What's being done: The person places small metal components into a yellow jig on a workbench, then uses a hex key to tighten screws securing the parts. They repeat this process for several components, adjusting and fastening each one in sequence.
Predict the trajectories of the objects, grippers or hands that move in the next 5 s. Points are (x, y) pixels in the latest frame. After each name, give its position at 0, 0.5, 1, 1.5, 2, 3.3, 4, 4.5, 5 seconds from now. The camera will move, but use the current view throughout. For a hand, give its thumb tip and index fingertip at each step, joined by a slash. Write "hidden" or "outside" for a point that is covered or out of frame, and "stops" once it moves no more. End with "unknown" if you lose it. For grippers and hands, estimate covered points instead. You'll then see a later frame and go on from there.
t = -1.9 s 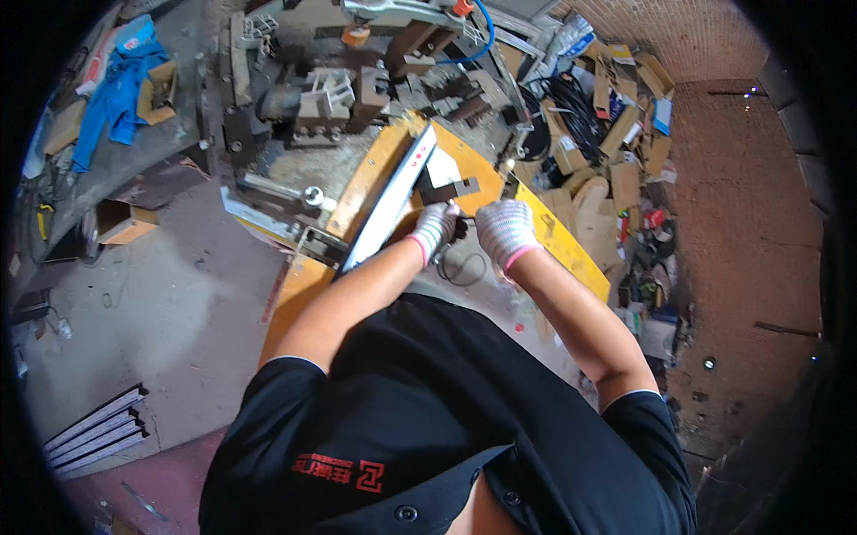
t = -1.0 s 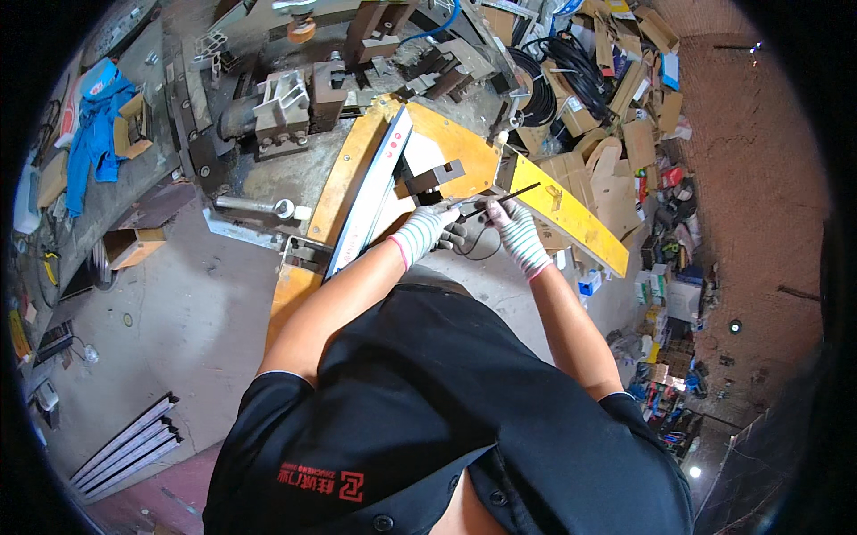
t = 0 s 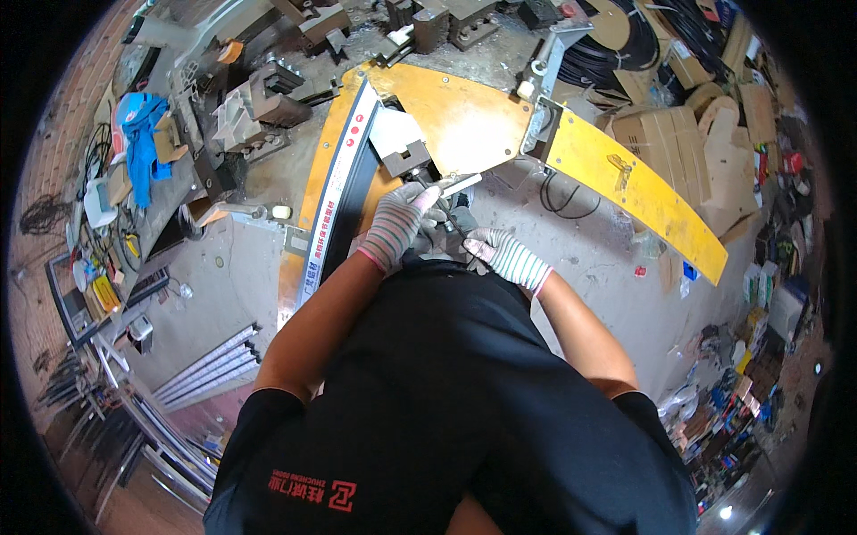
black L-shaped hex key: (459, 231) (458, 222) (458, 220) (458, 228) (459, 227) (452, 226) (460, 221) (445, 205) (444, 202)
left hand: (436, 191)/(441, 193) (438, 183)/(447, 183) (437, 183)/(450, 181) (434, 183)/(449, 180) (435, 185)/(451, 180) (435, 180)/(452, 172) (445, 181)/(460, 173) (374, 169)/(384, 121) (376, 149)/(418, 113)
right hand: (466, 241)/(464, 246) (459, 252)/(468, 245) (455, 262)/(455, 248) (475, 247)/(455, 259) (480, 244)/(458, 255) (461, 253)/(458, 257) (459, 251)/(458, 241) (447, 223)/(437, 223) (447, 227)/(438, 222)

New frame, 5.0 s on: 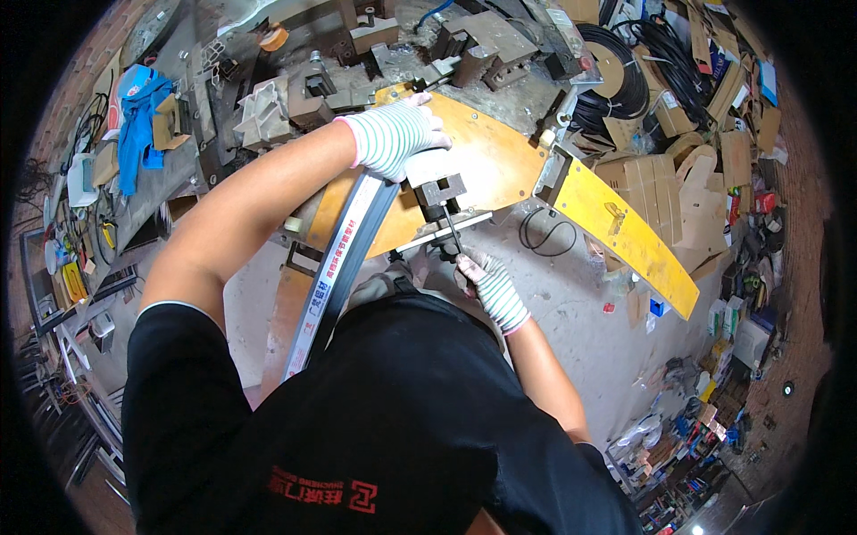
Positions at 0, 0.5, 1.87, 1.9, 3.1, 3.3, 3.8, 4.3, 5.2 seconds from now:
black L-shaped hex key: (455, 234) (461, 236) (457, 237) (458, 237) (492, 134) stops
left hand: (398, 173)/(444, 144) (404, 175)/(443, 148) (408, 174)/(450, 149) (408, 175)/(450, 150) (400, 172)/(440, 148) (396, 170)/(443, 140) (381, 198)/(365, 150) (381, 199)/(362, 149) (230, 83)/(222, 77)
right hand: (458, 259)/(446, 253) (468, 261)/(465, 252) (459, 254)/(464, 265) (459, 253)/(463, 264) (435, 164)/(434, 150) (434, 166)/(432, 147) (428, 166)/(425, 152) (429, 163)/(426, 153) (466, 164)/(461, 155)

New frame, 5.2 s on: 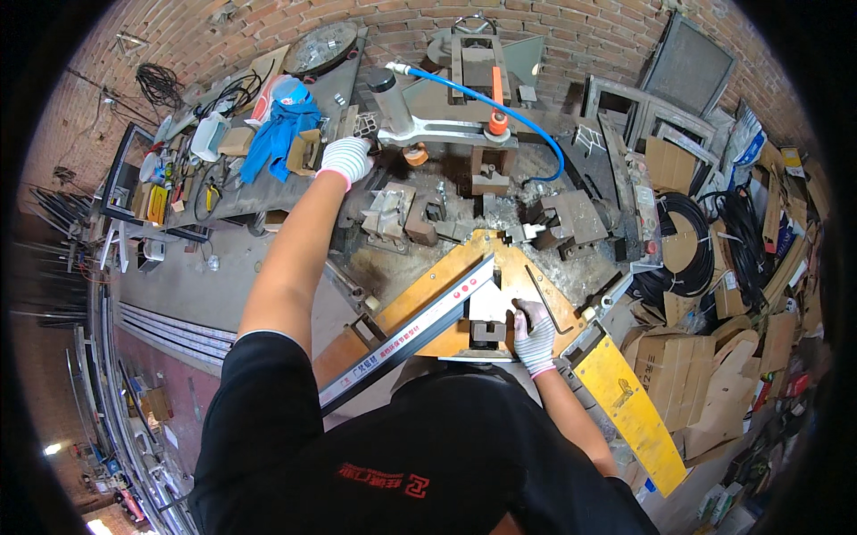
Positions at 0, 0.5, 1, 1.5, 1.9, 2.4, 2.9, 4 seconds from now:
small metal spacer piece: (367, 143) (367, 149) (438, 259) (533, 306) (525, 292) (521, 304) (514, 307) (497, 311)
left hand: (370, 160)/(365, 149) (378, 157)/(374, 155) (435, 262)/(444, 264) (453, 313)/(457, 312) (452, 326)/(454, 325) (456, 328)/(462, 326) (461, 322)/(468, 322) (462, 317)/(464, 311)
right hand: (519, 313)/(519, 304) (522, 313)/(522, 304) (491, 314)/(498, 293) (527, 325)/(525, 318) (528, 307)/(528, 307) (517, 307)/(518, 307) (518, 304)/(514, 307) (498, 311)/(495, 287)

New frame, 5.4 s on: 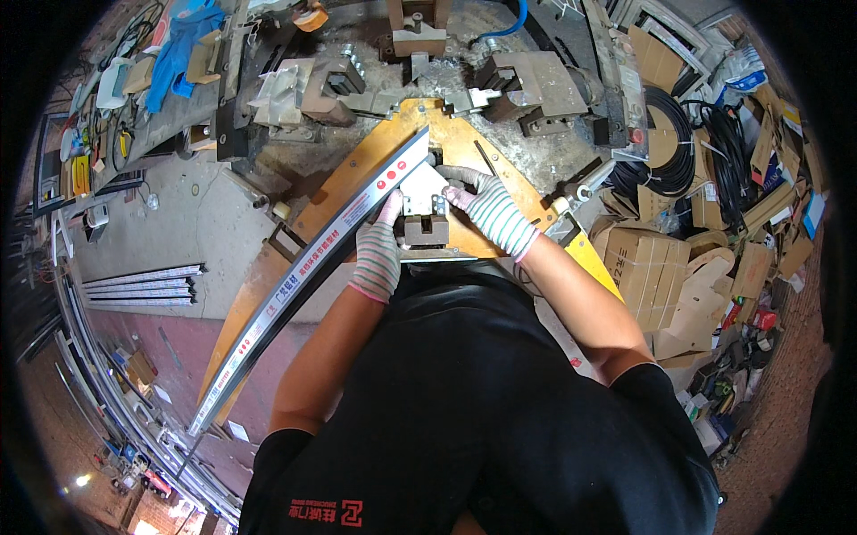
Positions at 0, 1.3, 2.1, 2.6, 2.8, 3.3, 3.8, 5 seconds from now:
small metal spacer piece: (406, 205) (405, 205) (411, 206) (408, 205) (406, 206) (393, 205) (378, 211) (380, 212)
left hand: (396, 198)/(396, 197) (404, 204)/(399, 193) (406, 206)/(400, 195) (408, 206)/(402, 195) (406, 205)/(397, 194) (378, 200)/(388, 194) (386, 226)/(407, 220) (394, 228)/(409, 218)
right hand: (445, 191)/(438, 174) (447, 201)/(444, 177) (447, 209)/(450, 196) (445, 200)/(445, 179) (442, 198)/(440, 186) (438, 196)/(432, 182) (430, 198)/(419, 184) (434, 200)/(426, 187)

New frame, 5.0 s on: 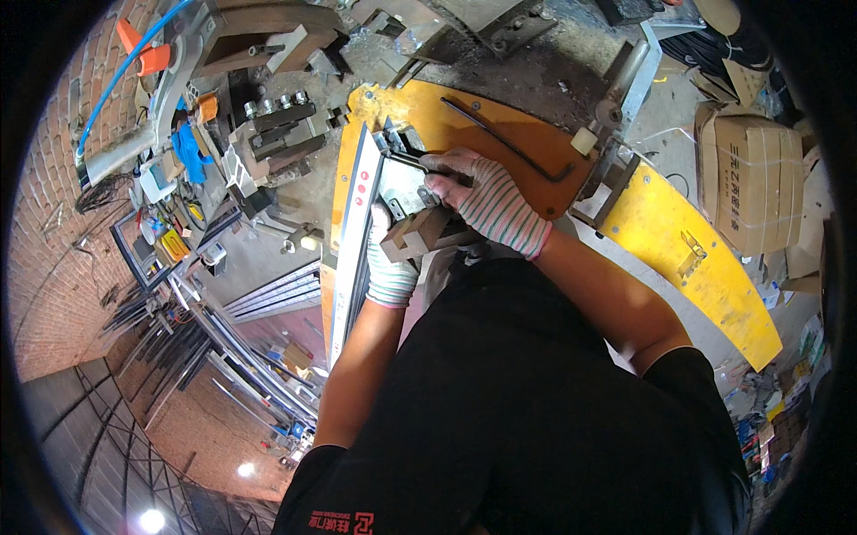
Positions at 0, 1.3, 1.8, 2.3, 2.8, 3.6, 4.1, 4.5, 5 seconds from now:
black L-shaped hex key: (508, 143) (508, 143) (508, 143) (508, 143) (508, 143) (507, 110) (516, 266) (484, 260) (467, 261)
small metal spacer piece: (395, 209) (395, 203) (410, 186) hidden hidden hidden hidden hidden hidden
left hand: (413, 221)/(433, 199) (403, 206)/(411, 179) (385, 185)/(410, 185) (401, 173)/(419, 162) (404, 168)/(417, 165) (405, 168)/(418, 164) (407, 164)/(426, 164) (409, 163)/(427, 160) (416, 155)/(427, 149)
right hand: (429, 184)/(425, 168) (431, 187)/(426, 164) (441, 174)/(435, 153) (451, 168)/(449, 146) (463, 154)/(461, 137) (550, 154)/(556, 126) (477, 263)/(482, 256) (467, 254)/(459, 249) (460, 253)/(451, 246)

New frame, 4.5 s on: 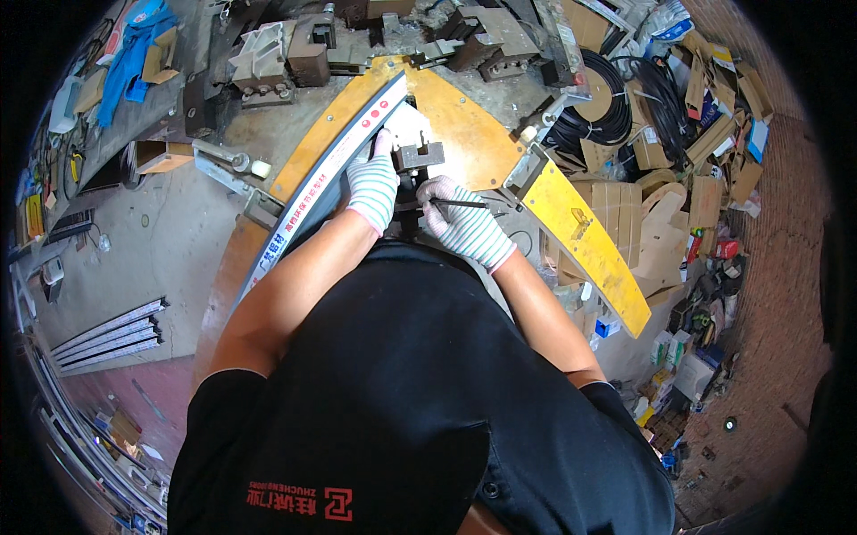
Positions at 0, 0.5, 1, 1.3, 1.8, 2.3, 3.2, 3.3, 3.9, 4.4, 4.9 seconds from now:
black L-shaped hex key: (455, 203) (437, 206) (408, 216) (466, 197) (473, 188) (461, 207) (461, 197) (466, 195) (465, 196) (409, 225) (449, 196)
right hand: (429, 207)/(424, 201) (421, 207)/(416, 198) (412, 216)/(404, 197) (429, 201)/(424, 192) (446, 189)/(439, 183) (428, 206)/(425, 197) (426, 200)/(425, 189) (431, 195)/(431, 188) (432, 198)/(432, 193) (411, 216)/(403, 195) (426, 198)/(426, 186)

